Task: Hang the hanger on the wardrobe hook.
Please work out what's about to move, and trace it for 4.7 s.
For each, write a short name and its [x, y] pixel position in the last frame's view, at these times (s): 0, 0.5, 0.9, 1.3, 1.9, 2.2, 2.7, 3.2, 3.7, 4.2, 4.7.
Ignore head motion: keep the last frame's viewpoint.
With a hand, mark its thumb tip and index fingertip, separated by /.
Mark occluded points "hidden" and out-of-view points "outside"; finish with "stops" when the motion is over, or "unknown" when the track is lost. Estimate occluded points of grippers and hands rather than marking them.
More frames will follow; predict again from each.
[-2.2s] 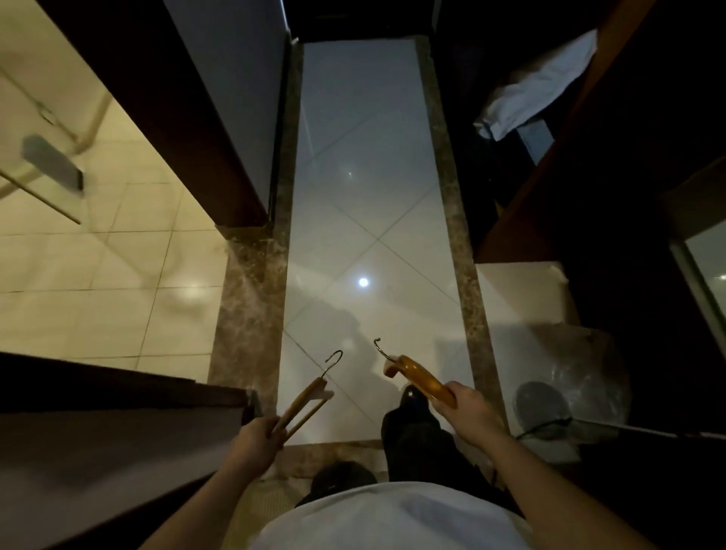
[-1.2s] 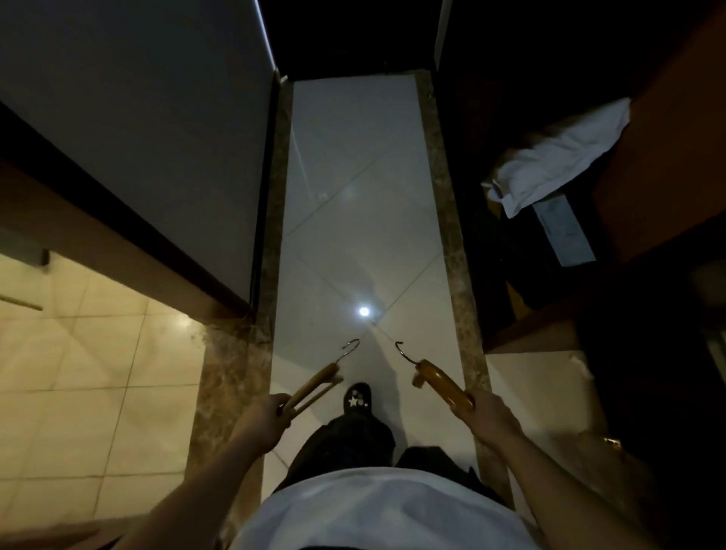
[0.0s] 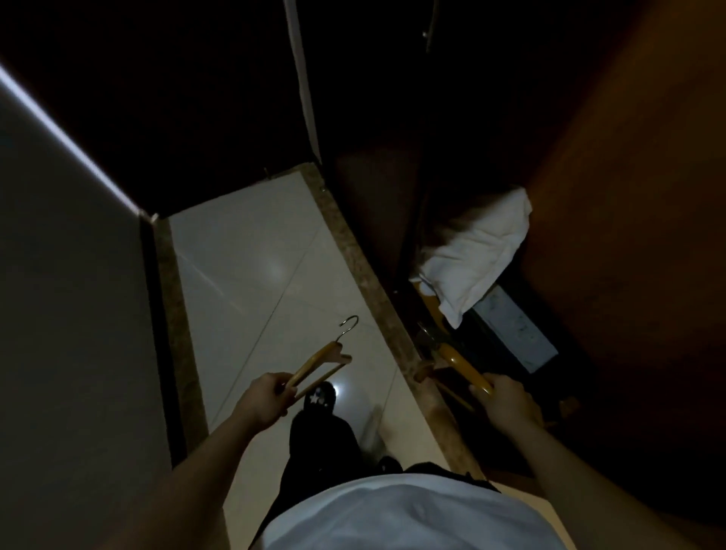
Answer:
pale wooden hanger: [328, 354] [380, 219] [460, 142] outside hidden hidden hidden hidden hidden hidden hidden
thick honey-colored wooden hanger: [449, 355] [475, 237] [578, 157] outside hidden hidden hidden hidden hidden hidden hidden
left hand: [292, 386]/[298, 390] [342, 237]/[332, 236] [426, 164]/[414, 158] [610, 2]/outside unknown
right hand: [474, 386]/[476, 398] [488, 266]/[492, 280] [579, 187]/[597, 207] outside unknown

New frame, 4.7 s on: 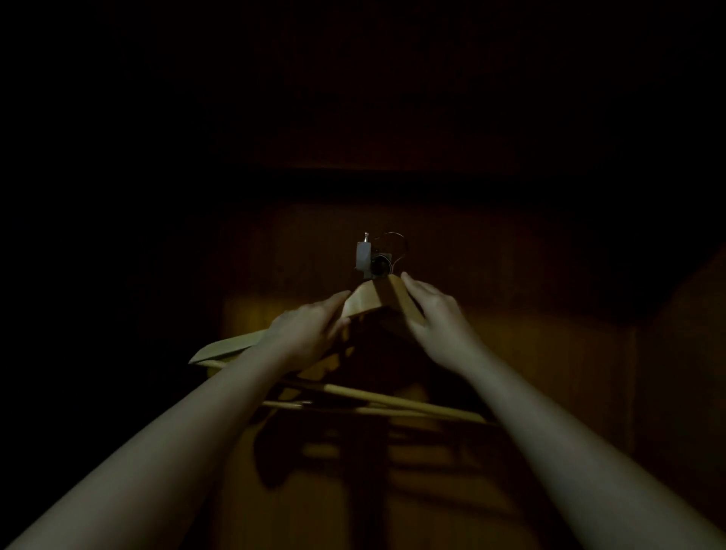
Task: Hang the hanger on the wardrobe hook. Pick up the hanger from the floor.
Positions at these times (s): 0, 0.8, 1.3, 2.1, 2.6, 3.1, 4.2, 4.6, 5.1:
pale wooden hanger: [382, 295] [373, 319] [382, 328] hidden hidden hidden hidden hidden hidden
left hand: [349, 315]/[351, 283] [338, 343]/[324, 315] [419, 510]/[411, 447] outside unknown
right hand: [401, 311]/[398, 265] [388, 345]/[398, 290] [449, 472]/[432, 429] outside unknown

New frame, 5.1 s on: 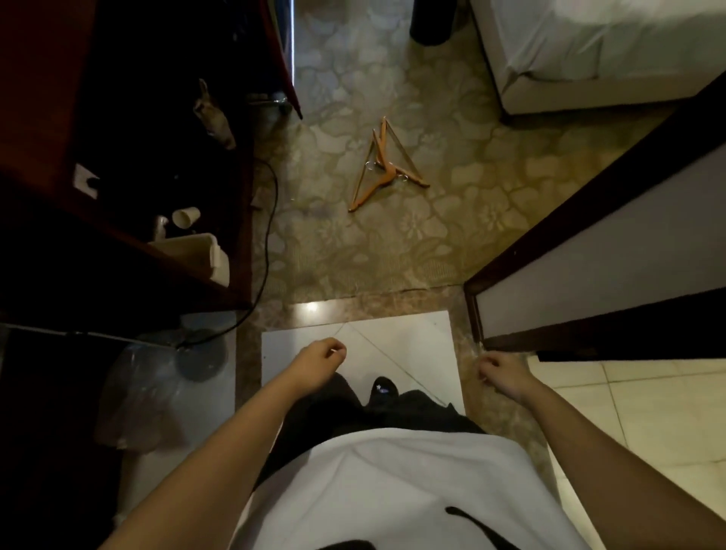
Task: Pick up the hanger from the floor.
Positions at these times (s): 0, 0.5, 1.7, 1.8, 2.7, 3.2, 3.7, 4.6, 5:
glossy reddish-brown wooden hanger: [388, 174] [388, 174] [388, 174] [388, 174] [390, 172] [389, 174] [356, 157] [347, 164] [342, 148]
orange wooden hanger: [385, 160] [385, 160] [385, 160] [385, 160] [385, 160] [385, 160] [381, 159] [379, 163] [374, 133]
left hand: [341, 350]/[346, 350] [250, 258]/[254, 265] [368, 66]/[370, 72] [370, 71]/[370, 79] [378, 169]/[373, 168] [382, 176]/[377, 170] [359, 154]/[359, 154] [353, 161]/[356, 165] [347, 144]/[349, 143]
right hand: [481, 364]/[473, 370] [392, 207]/[389, 218] [439, 63]/[434, 73] [432, 68]/[428, 76] [390, 166]/[393, 164] [386, 167]/[389, 167] [388, 149]/[388, 150] [383, 164]/[382, 160] [379, 128]/[376, 131]

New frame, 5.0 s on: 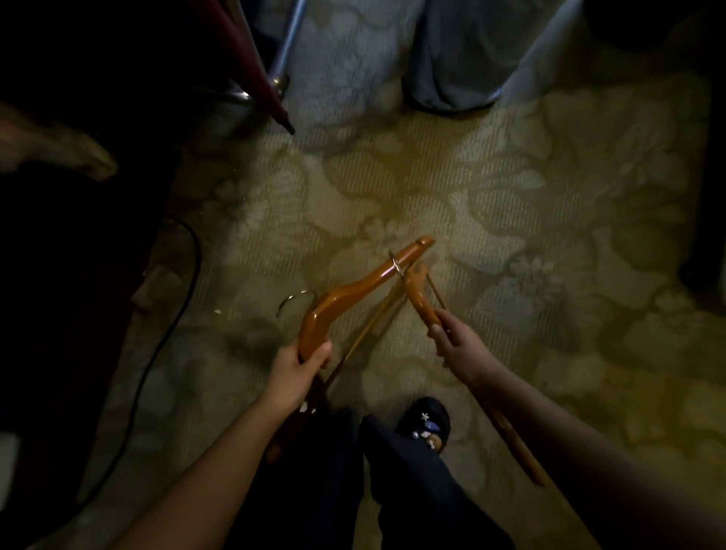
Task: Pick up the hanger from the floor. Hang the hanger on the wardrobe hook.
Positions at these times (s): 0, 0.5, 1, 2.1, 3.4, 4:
glossy reddish-brown wooden hanger: [323, 314] [27, 394] hidden hidden hidden hidden
orange wooden hanger: [416, 288] [375, 342] hidden hidden hidden hidden
left hand: [326, 344]/[332, 349] [51, 494]/[63, 508] unknown
right hand: [429, 323]/[420, 314] [429, 460]/[398, 430] unknown

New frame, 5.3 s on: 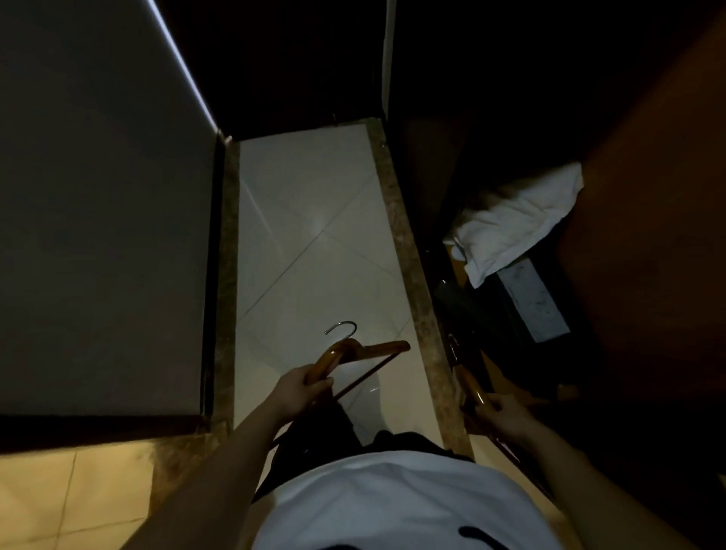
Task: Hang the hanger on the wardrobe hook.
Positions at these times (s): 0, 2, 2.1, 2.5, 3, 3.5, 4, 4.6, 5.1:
glossy reddish-brown wooden hanger: [343, 350] [574, 55] [580, 49] outside outside outside outside hidden hidden
orange wooden hanger: [465, 380] [603, 63] [597, 38] outside outside outside outside hidden hidden
left hand: [331, 381]/[329, 384] [558, 63]/[552, 80] [558, 63]/[558, 73] [559, 18]/[591, 11] outside outside outside unknown
right hand: [478, 409]/[472, 405] [579, 107]/[589, 118] [561, 92]/[582, 92] [575, 25]/[609, 20] outside outside unknown

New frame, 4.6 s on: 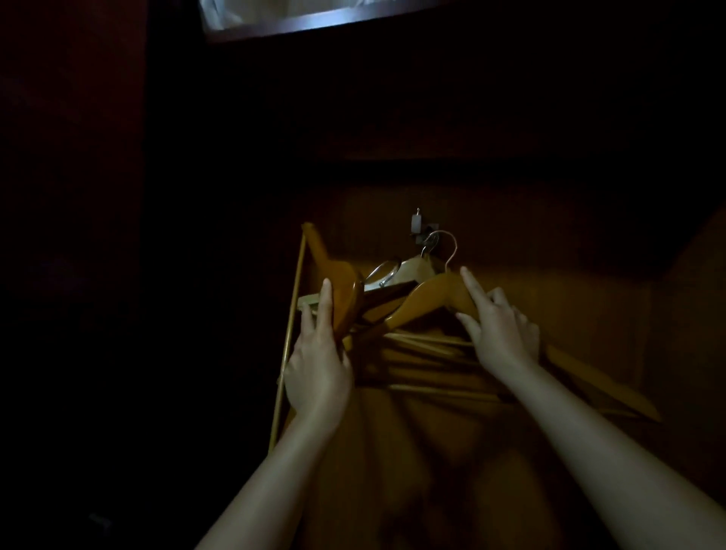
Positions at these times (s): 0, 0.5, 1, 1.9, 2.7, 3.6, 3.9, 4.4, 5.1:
glossy reddish-brown wooden hanger: [344, 290] [375, 265] [363, 280] [248, 473] [456, 391] [422, 258] [422, 266] [426, 266] [428, 282]
orange wooden hanger: [446, 290] [435, 252] [418, 265] [429, 278] [429, 278] [429, 278] [429, 278] [429, 278] hidden
left hand: [343, 339]/[321, 276] [354, 308]/[357, 257] [347, 322]/[347, 274] [252, 500]/[253, 419] [419, 418]/[398, 337] [384, 285]/[377, 257] [383, 294]/[379, 272] [388, 315]/[382, 278] outside/[495, 549]
right hand: [458, 308]/[469, 260] [449, 273]/[457, 228] [431, 284]/[442, 270] [358, 448]/[359, 375] [472, 410]/[476, 337] [448, 281]/[443, 237] [437, 289]/[440, 253] [447, 306]/[450, 278] outside

